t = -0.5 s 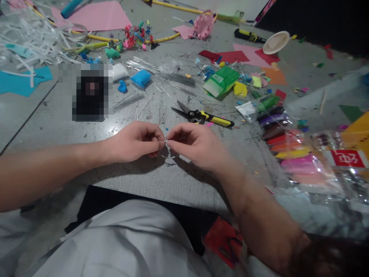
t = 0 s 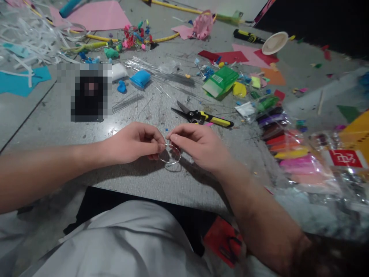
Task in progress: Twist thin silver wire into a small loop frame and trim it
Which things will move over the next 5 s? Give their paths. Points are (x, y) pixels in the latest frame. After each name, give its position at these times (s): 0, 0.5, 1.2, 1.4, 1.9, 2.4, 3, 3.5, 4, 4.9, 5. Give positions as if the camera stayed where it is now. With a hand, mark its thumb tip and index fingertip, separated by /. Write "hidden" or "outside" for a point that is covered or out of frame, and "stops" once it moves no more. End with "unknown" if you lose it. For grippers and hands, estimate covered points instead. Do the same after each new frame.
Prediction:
right hand: (166, 139)/(168, 143) (166, 144)/(168, 147) (164, 142)/(169, 152) (162, 149)/(169, 155) (158, 151)/(169, 154) (160, 155)/(167, 151) (163, 156)/(168, 152) (163, 155)/(168, 152) (163, 154)/(167, 151) (161, 148)/(165, 149) (159, 148)/(165, 149)

